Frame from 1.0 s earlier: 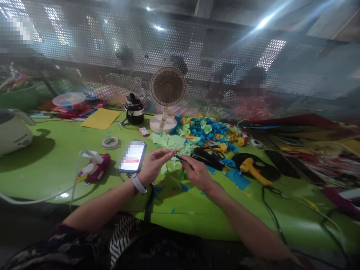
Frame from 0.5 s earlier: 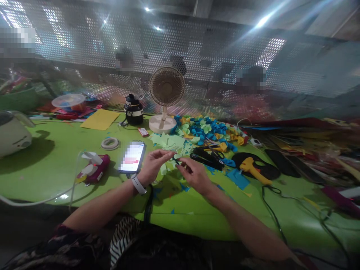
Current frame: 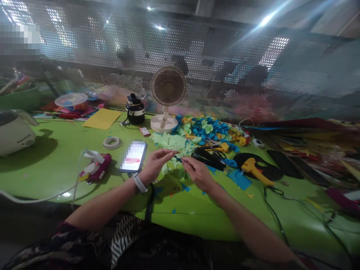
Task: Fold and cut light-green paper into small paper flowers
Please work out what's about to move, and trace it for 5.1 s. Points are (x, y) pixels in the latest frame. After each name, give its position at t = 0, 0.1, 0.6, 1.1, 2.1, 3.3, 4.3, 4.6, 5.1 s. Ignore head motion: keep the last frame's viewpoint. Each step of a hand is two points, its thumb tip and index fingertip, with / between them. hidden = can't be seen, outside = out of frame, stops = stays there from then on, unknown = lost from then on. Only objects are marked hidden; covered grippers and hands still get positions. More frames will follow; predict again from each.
small dark blue cutting tool: (183, 160) (183, 161) (184, 161) (186, 162) (186, 163) (183, 162) (191, 162) (190, 164) (197, 158)
left hand: (175, 154)/(174, 153) (175, 154)/(173, 154) (175, 154)/(175, 154) (175, 155)/(174, 154) (177, 156)/(175, 155) (168, 146)/(165, 148) (178, 158)/(179, 159) (180, 160)/(181, 159) (182, 165)/(184, 164)
right hand: (183, 162)/(178, 163) (180, 164)/(178, 161) (183, 161)/(179, 162) (183, 162)/(179, 161) (180, 164)/(179, 160) (181, 162)/(181, 169) (180, 165)/(180, 163) (179, 167)/(180, 168) (186, 156)/(186, 158)

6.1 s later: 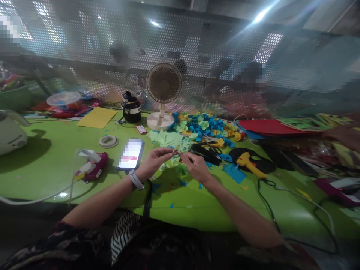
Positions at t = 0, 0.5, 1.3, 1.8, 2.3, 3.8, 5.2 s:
right hand: (181, 154)/(181, 164) (179, 156)/(180, 166) (178, 158)/(179, 167) (177, 159)/(176, 164) (177, 160)/(173, 157) stops

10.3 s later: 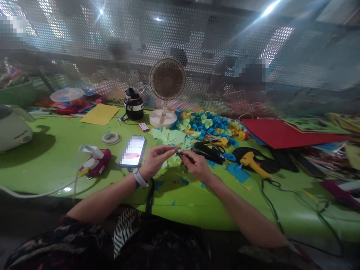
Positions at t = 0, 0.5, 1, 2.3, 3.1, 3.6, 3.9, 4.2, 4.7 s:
small dark blue cutting tool: (187, 157) (187, 157) (197, 156) hidden hidden (199, 170) hidden hidden hidden
light-green paper flower: hidden (184, 168) (184, 168) (184, 168) (184, 168) (184, 168) (185, 165) (184, 165) (185, 157)
left hand: (176, 151)/(176, 148) (170, 143)/(169, 142) (170, 144)/(171, 143) (180, 155)/(180, 157) (177, 162)/(180, 159) (175, 162)/(176, 162) (174, 161)/(177, 162) (174, 161)/(177, 157) (179, 160)/(177, 156)
right hand: (180, 157)/(177, 156) (180, 157)/(178, 158) (194, 156)/(194, 158) (181, 160)/(178, 159) (180, 161)/(178, 160) (190, 153)/(187, 154) (190, 167)/(188, 164) (192, 166)/(188, 166) (193, 161)/(188, 160)

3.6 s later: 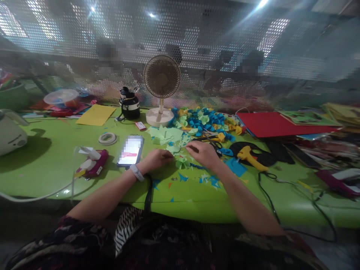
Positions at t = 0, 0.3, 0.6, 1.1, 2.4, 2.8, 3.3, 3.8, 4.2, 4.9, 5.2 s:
light-green paper flower: (181, 162) (181, 162) (181, 161) (181, 154) (177, 148) (177, 155) (179, 156) (176, 161) (178, 157) (176, 160) (182, 161)
left hand: (173, 159)/(174, 159) (172, 159)/(174, 159) (171, 158)/(174, 155) (176, 157)/(174, 153) (174, 156)/(175, 156) (174, 165)/(173, 166) (174, 163)/(174, 164) (173, 164)/(171, 167) (170, 155)/(172, 152) (170, 159)/(174, 158) (175, 161)/(177, 162)
right hand: (187, 149)/(185, 150) (188, 164)/(185, 161) (189, 163)/(186, 162) (190, 157)/(186, 157) (181, 154)/(182, 156) (180, 158)/(180, 161) (182, 157)/(183, 162) (179, 163)/(178, 166) (187, 161)/(186, 159) (183, 162)/(182, 162) (186, 156)/(184, 156)

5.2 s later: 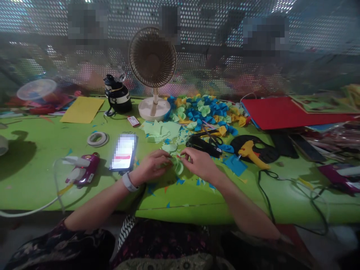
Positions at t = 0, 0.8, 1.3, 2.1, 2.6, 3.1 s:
left hand: (169, 165)/(172, 165) (165, 158)/(166, 156) (161, 151)/(163, 151) (161, 155)/(164, 152) (165, 159)/(168, 155) (175, 176)/(173, 170)
right hand: (182, 158)/(180, 157) (199, 150)/(199, 151) (214, 142)/(215, 143) (189, 160)/(189, 159) (223, 144)/(222, 144) (183, 171)/(184, 172)

